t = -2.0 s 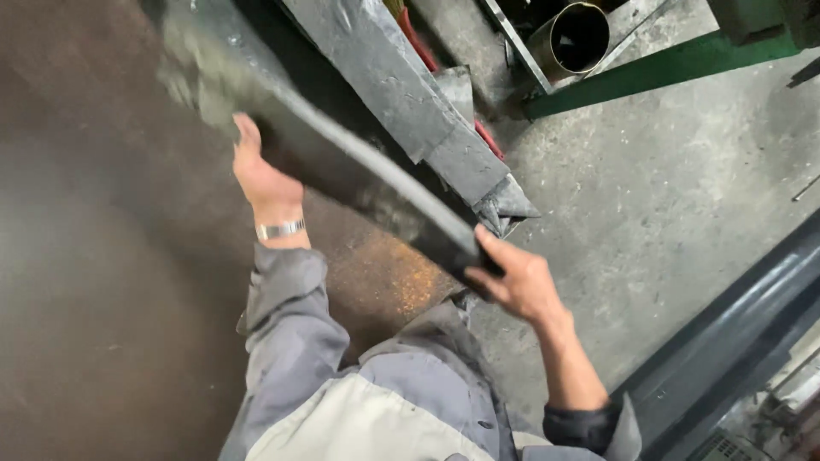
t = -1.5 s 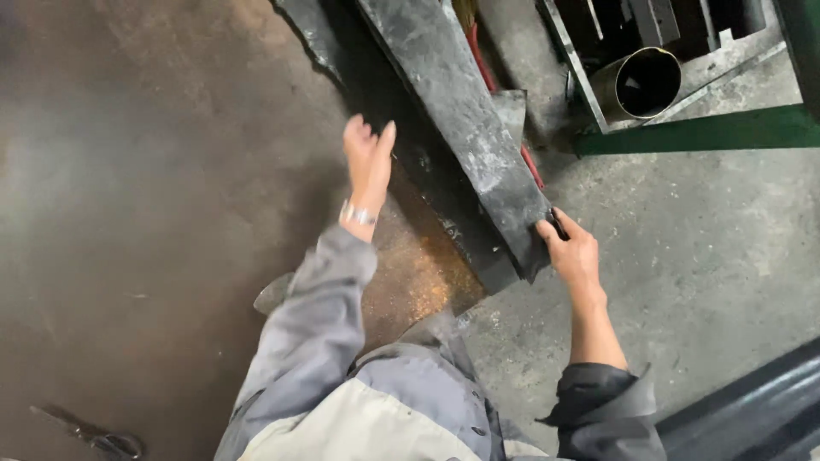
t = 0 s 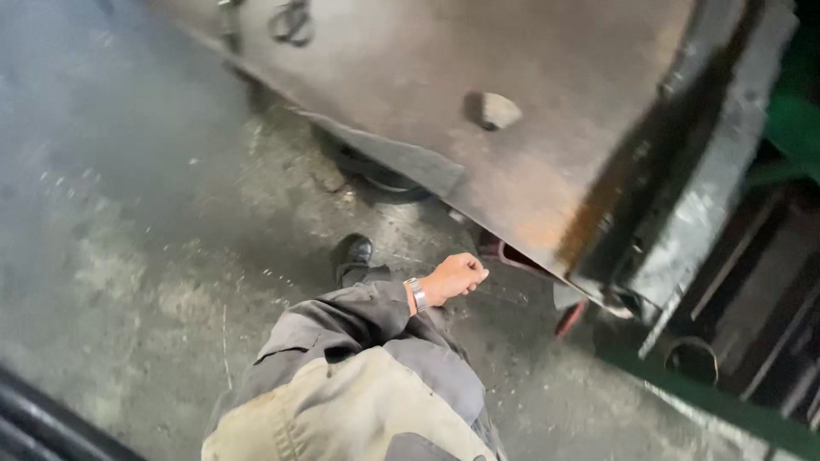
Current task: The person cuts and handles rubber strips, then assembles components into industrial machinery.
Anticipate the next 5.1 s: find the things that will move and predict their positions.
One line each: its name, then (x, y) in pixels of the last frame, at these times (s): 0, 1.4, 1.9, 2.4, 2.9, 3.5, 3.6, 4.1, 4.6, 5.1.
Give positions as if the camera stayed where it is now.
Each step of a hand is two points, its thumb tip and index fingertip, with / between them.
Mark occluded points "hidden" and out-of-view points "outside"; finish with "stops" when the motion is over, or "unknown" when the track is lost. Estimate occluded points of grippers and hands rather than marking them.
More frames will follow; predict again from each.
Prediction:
tapered rubber strip: (391, 156) (363, 129) (323, 106) outside outside outside outside outside outside outside
left hand: (485, 274)/(479, 278) (173, 194)/(182, 194) (118, 153)/(128, 156) outside (6, 96)/(19, 99) (3, 12)/(16, 19) outside/(13, 14) outside outside (15, 5)/(27, 13)
right hand: (497, 434)/(510, 442) (344, 150)/(361, 133) (345, 96)/(354, 108) outside outside outside outside outside outside outside

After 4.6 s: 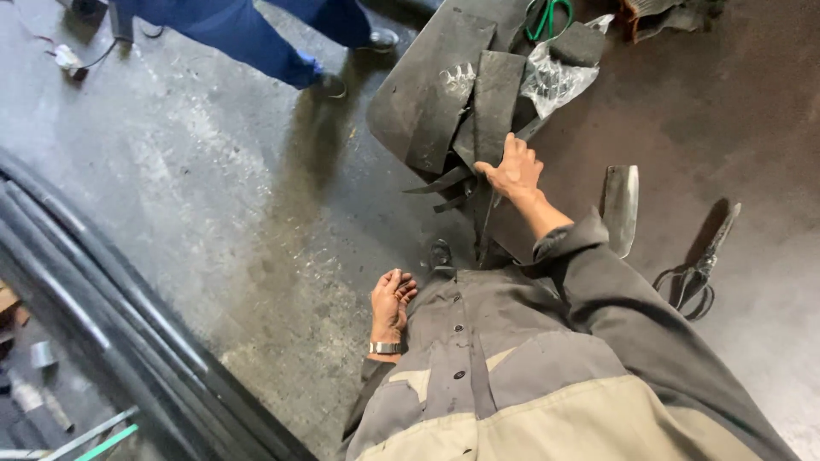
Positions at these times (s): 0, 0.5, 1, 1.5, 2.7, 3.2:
tapered rubber strip: (493, 118) (500, 134) (511, 140) (490, 149) (666, 399) (400, 359)
bunch of rubber offcuts: (464, 154) (464, 154) (472, 169) (453, 180) (577, 407) (437, 404)
left hand: (395, 272)/(400, 272) (417, 282)/(421, 283) (415, 191)/(402, 186) (431, 168)/(417, 166) (479, 258)/(486, 250) (414, 374)/(437, 373)
right hand: (476, 166)/(511, 133) (474, 180)/(502, 167) (483, 170)/(524, 159) (474, 172)/(475, 168) (605, 444)/(600, 412) (413, 409)/(426, 361)

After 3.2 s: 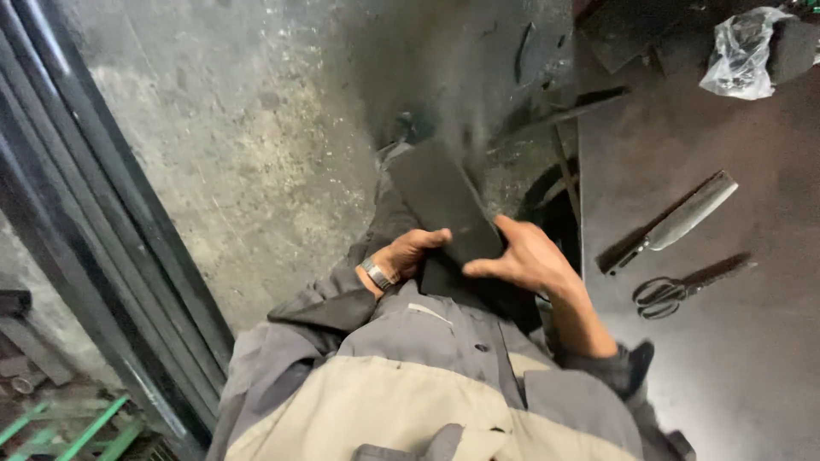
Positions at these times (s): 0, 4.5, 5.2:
tapered rubber strip: (451, 211) outside outside
bunch of rubber offcuts: (461, 275) outside outside
left hand: (449, 234)/(464, 244) outside outside
right hand: (467, 274)/(493, 232) outside outside

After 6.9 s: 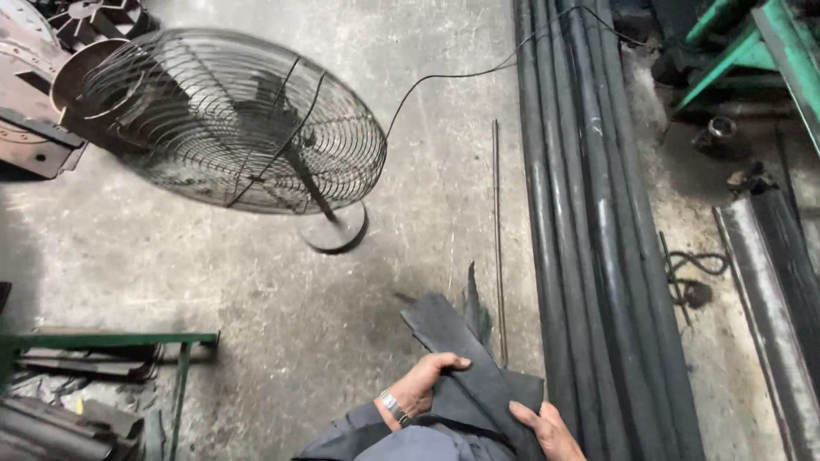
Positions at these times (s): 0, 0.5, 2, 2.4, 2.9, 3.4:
tapered rubber strip: (464, 361) (477, 154) outside outside outside outside
bunch of rubber offcuts: (484, 397) (498, 170) outside outside outside outside
left hand: (461, 360)/(471, 367) (471, 153)/(486, 159) outside outside outside outside
right hand: (514, 405)/(504, 396) (525, 155)/(515, 162) outside outside outside outside

